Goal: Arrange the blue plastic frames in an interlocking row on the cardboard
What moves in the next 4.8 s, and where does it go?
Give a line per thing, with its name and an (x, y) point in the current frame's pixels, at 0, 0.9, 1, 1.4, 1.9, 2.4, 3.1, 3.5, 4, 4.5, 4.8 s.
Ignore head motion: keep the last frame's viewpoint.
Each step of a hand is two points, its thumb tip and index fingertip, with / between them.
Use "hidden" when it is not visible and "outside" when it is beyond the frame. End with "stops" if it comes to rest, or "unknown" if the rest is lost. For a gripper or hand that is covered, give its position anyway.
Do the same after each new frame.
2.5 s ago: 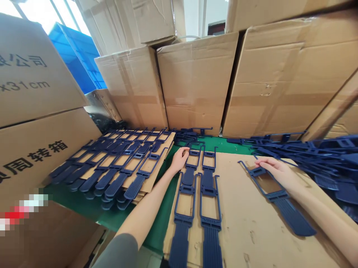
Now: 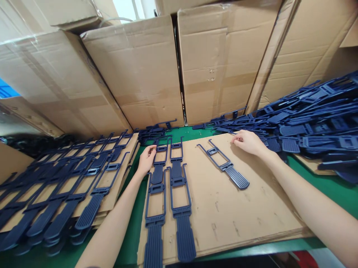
right hand: (236, 141)/(233, 143) (235, 143)/(234, 147) (235, 143)/(234, 147) (237, 142)/(236, 146) (240, 142)/(239, 145) (233, 146)/(232, 151) (243, 145)/(244, 148) (243, 145)/(244, 148) (243, 145)/(244, 149) (232, 142)/(227, 144) (231, 144)/(225, 146)

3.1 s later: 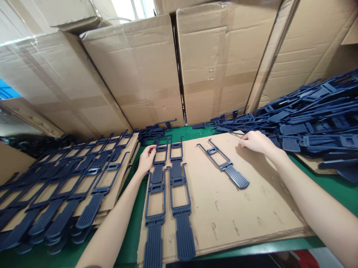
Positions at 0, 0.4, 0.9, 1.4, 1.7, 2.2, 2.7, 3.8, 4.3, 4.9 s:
blue plastic frame with ribbed paddle: (224, 162) (224, 162) (224, 162) (224, 162) (224, 162) (224, 162) (222, 167) (196, 157) stops
right hand: (243, 144)/(244, 148) (243, 144)/(244, 148) (243, 144)/(244, 148) (232, 141)/(227, 144) (231, 144)/(225, 146) (225, 145)/(221, 147) (214, 163)/(213, 166) (202, 160)/(201, 160) (202, 159)/(202, 159) (204, 158)/(204, 159)

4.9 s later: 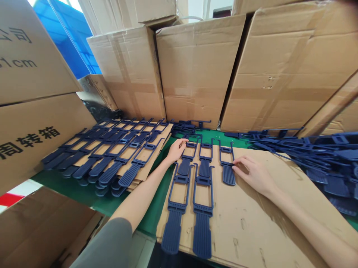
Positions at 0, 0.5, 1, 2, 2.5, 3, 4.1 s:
right hand: (235, 166)/(234, 167) (234, 166)/(230, 162) (233, 166)/(229, 162) (250, 161)/(242, 162) (253, 163)/(247, 168) (256, 162)/(250, 166) (256, 166)/(255, 173)

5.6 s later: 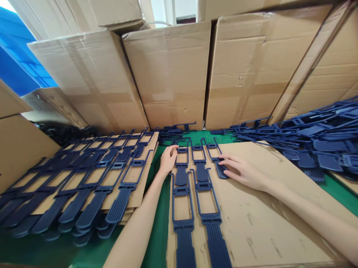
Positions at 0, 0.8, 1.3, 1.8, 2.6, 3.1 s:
blue plastic frame with ribbed paddle: hidden (255, 136) (250, 131) (250, 158) (250, 176) (249, 180)
right hand: (226, 171)/(220, 167) (261, 140)/(260, 139) (255, 128)/(255, 133) (257, 153)/(256, 154) (259, 167)/(252, 162) (243, 161)/(238, 157)

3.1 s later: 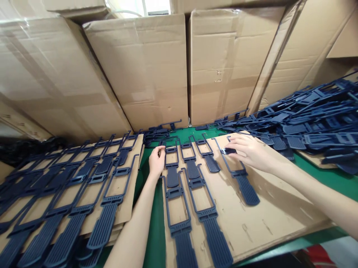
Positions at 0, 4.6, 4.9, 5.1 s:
blue plastic frame with ribbed paddle: (237, 170) (229, 196) stops

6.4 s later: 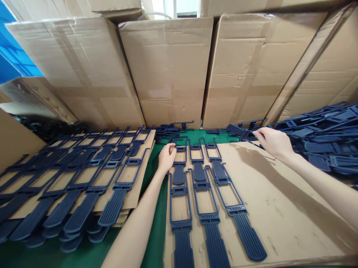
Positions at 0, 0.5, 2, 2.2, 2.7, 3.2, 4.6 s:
blue plastic frame with ribbed paddle: (248, 135) (241, 166) (249, 166) (246, 163) (241, 157) (235, 154) (234, 157)
right hand: (255, 133)/(257, 137) (253, 146)/(259, 159) (242, 156)/(247, 161) (241, 157)/(241, 160) (238, 159)/(231, 153) (232, 162)/(225, 156) (230, 166)/(225, 164)

